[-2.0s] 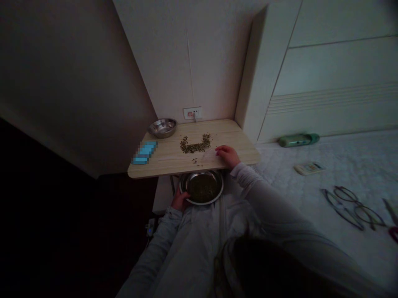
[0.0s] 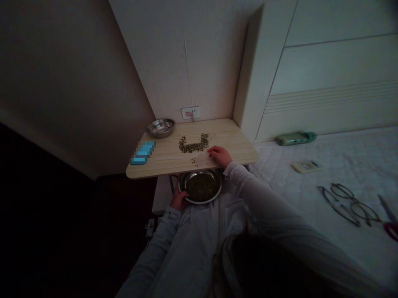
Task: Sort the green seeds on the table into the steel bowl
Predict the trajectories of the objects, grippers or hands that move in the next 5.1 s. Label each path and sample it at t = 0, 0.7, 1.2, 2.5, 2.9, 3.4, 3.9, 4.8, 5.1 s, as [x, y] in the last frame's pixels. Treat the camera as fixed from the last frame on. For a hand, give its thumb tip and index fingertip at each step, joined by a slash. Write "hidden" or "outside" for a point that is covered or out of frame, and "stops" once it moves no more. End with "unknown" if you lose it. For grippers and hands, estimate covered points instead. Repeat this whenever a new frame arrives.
right hand: [211, 155]/[207, 153] [210, 155]/[206, 154] [209, 158]/[205, 157] [208, 153]/[203, 152] [211, 152]/[206, 151] [211, 153]/[207, 153] [219, 153]/[215, 151] [212, 155]/[209, 154] [212, 156]/[208, 155]

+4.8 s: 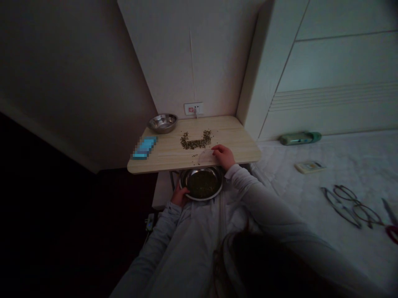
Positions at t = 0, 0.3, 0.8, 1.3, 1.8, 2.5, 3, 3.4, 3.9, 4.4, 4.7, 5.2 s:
right hand: [214, 152]/[211, 151] [214, 153]/[210, 152] [212, 153]/[208, 152] [210, 154]/[206, 153] [209, 155]/[205, 154] [207, 150]/[203, 148] [207, 152]/[203, 151] stops

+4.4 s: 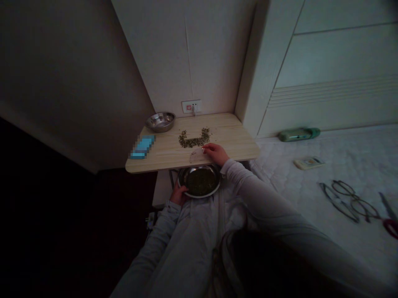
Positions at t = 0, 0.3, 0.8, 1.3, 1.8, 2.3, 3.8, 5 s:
translucent plastic scraper: [197, 155] [197, 155] [198, 156] [198, 156] [204, 144] [189, 159] [213, 149] [205, 143]
right hand: [206, 151]/[201, 149] [205, 151]/[201, 150] [206, 152]/[202, 151] [206, 152]/[202, 151] [214, 143]/[212, 139] [198, 157]/[195, 156] [221, 149]/[220, 148] [214, 144]/[211, 141]

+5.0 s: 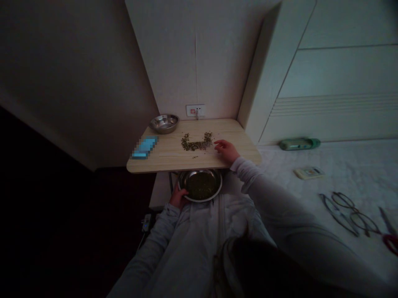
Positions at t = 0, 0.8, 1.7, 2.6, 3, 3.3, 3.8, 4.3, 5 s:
translucent plastic scraper: [207, 147] [202, 153] [201, 156] [196, 160] [199, 161] [201, 158] [204, 154] [201, 155] [197, 158]
right hand: [216, 149]/[213, 145] [210, 151]/[207, 148] [209, 155]/[206, 152] [204, 158]/[201, 155] [206, 159]/[203, 156] [209, 157]/[206, 154] [212, 153]/[209, 150] [209, 155]/[206, 152] [205, 156]/[202, 153]

